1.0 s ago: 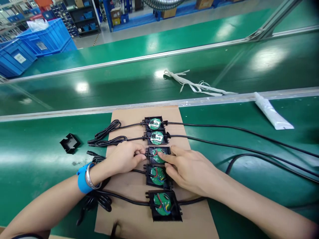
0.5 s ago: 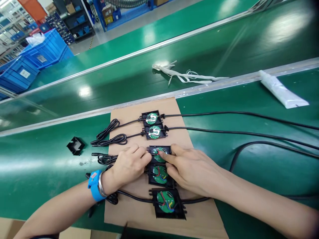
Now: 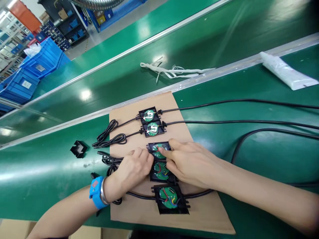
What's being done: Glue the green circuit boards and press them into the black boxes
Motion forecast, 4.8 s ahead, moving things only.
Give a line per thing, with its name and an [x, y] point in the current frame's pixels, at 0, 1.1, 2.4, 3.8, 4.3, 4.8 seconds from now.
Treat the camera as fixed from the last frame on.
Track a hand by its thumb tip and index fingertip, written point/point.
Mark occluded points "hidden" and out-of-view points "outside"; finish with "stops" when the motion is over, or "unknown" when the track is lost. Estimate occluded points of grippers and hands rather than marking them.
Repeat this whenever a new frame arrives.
black box with green circuit board and cables: [153, 128] [153, 128] [153, 128] [153, 128] [153, 131] [154, 137]
left hand: [143, 157]/[146, 161] [156, 160]/[162, 159] [157, 161]/[167, 152] [141, 138]/[141, 133] [136, 136]/[136, 140] [141, 137]/[141, 137]
right hand: [167, 155]/[161, 152] [182, 158]/[183, 161] [176, 146]/[175, 147] [167, 135]/[163, 132] [182, 134]/[181, 138] [168, 131]/[171, 134]

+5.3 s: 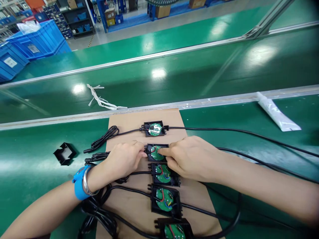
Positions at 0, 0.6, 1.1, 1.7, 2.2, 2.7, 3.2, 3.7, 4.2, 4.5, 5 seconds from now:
left hand: [141, 153]/[141, 153] [141, 153]/[142, 154] [141, 157]/[147, 150] [152, 159]/[155, 156] [155, 163]/[159, 159] [156, 162]/[159, 161] [156, 162]/[161, 160] [156, 162]/[162, 154] [156, 162]/[164, 159] [154, 161]/[164, 156] [151, 160]/[164, 154]
right hand: [169, 156]/[165, 157] [169, 156]/[164, 156] [168, 157]/[159, 153] [177, 160]/[164, 150] [180, 160]/[184, 170] [177, 154]/[178, 158] [175, 157]/[172, 160] [174, 153]/[173, 156] [173, 156]/[172, 161] [174, 153]/[175, 158] [174, 152]/[170, 154]

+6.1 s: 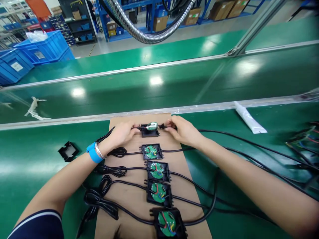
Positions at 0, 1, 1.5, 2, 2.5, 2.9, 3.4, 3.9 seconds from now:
black box with green circuit board and cables: [151, 128] [148, 130] [148, 130] [149, 134] [150, 136] [154, 136] stops
left hand: [138, 130]/[137, 129] [139, 131]/[137, 132] [137, 133]/[139, 132] [137, 137]/[137, 137] [142, 136]/[142, 135] [149, 140]/[149, 140] [146, 143]/[151, 142] [148, 143]/[156, 137]

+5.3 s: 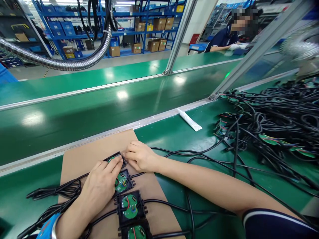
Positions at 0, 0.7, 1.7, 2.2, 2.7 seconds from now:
black box with green circuit board and cables: [116, 161] [115, 170] [117, 172] stops
black box with green circuit board and cables: [122, 182] [122, 182] [119, 193] [123, 198] [123, 198]
black box with green circuit board and cables: [130, 206] [130, 206] [130, 206] [130, 206] [141, 195]
black box with green circuit board and cables: [136, 232] [136, 232] [136, 232] [136, 232] [142, 211]
left hand: [108, 172]/[122, 160] [99, 171]/[107, 162] [106, 208]/[114, 195] outside outside
right hand: [126, 158]/[125, 157] [127, 160]/[123, 161] [117, 203]/[120, 191] outside/[166, 224] [181, 202]/[179, 198]

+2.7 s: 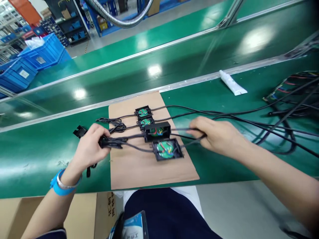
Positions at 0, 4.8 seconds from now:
left hand: [108, 144]/[110, 137] [85, 220]/[79, 211]

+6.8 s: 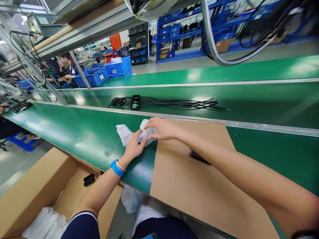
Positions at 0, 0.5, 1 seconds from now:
stack of white-wrapped black boxes: [137, 135] [136, 125] [139, 126]
left hand: [145, 139]/[142, 130] [145, 124]/[140, 120] [144, 125]/[139, 121]
right hand: [143, 129]/[145, 128] [133, 105]/[135, 105] [124, 67]/[130, 57]

